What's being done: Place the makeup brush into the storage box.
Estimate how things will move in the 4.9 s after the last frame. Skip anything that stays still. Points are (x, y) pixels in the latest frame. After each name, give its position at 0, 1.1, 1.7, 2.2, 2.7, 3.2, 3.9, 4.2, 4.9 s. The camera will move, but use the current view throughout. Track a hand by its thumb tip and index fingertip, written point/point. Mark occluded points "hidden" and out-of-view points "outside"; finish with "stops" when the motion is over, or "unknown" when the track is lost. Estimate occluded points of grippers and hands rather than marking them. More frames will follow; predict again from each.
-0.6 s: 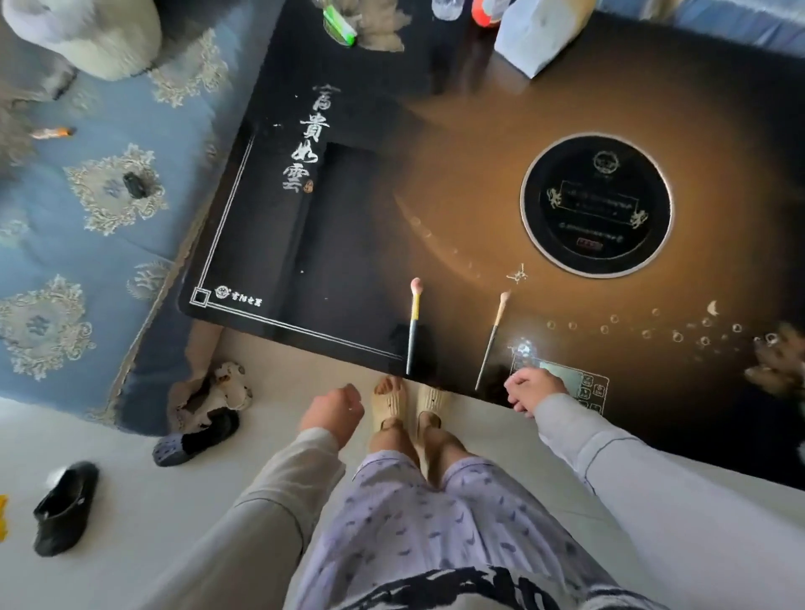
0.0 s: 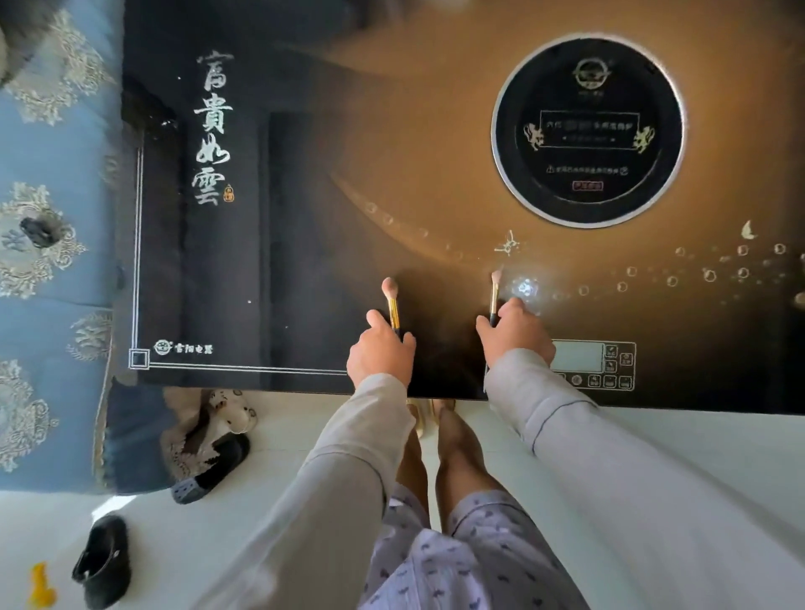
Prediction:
large makeup brush with yellow-gold ferrule: (398, 331) (325, 462) (344, 433) (484, 461) (638, 509) outside outside outside outside
thin makeup brush with small tip: (492, 323) (615, 478) outside outside outside outside outside outside outside
left hand: (401, 329)/(383, 332) (326, 463)/(328, 454) (342, 435)/(347, 427) (493, 464)/(492, 442) (643, 516)/(629, 492) outside outside outside outside
right hand: (487, 313)/(502, 317) (606, 444)/(609, 454) outside outside outside outside outside outside outside

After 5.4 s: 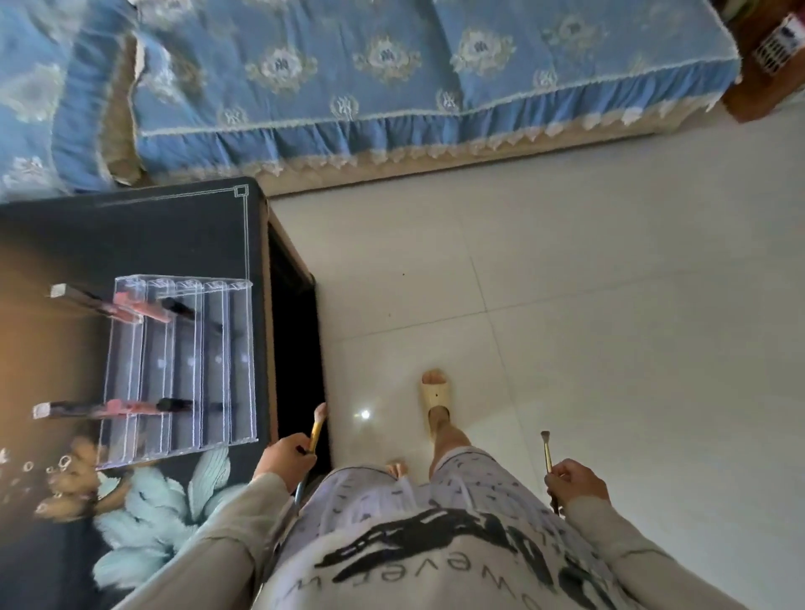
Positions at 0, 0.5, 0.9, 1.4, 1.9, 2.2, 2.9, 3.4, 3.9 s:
large makeup brush with yellow-gold ferrule: (309, 453) (338, 444) (301, 418) (276, 426) (321, 429) (331, 420) (357, 424) (276, 390) (230, 355)
thin makeup brush with small tip: (551, 479) (523, 304) (455, 266) (347, 236) (271, 252) (213, 324) (207, 348) stops
left hand: (308, 457)/(309, 459) (341, 448)/(349, 447) (305, 422)/(308, 419) (279, 426)/(283, 419) (323, 429)/(323, 427) (332, 418)/(329, 419) (353, 421)/(354, 427) (274, 390)/(273, 387) (223, 348)/(237, 351)
right hand: (547, 480)/(548, 483) (512, 295)/(514, 293) (453, 267)/(458, 270) (341, 239)/(341, 235) (264, 255)/(267, 256) (195, 321)/(199, 330) (197, 354)/(200, 361) (222, 294)/(222, 299) (221, 266)/(218, 266)

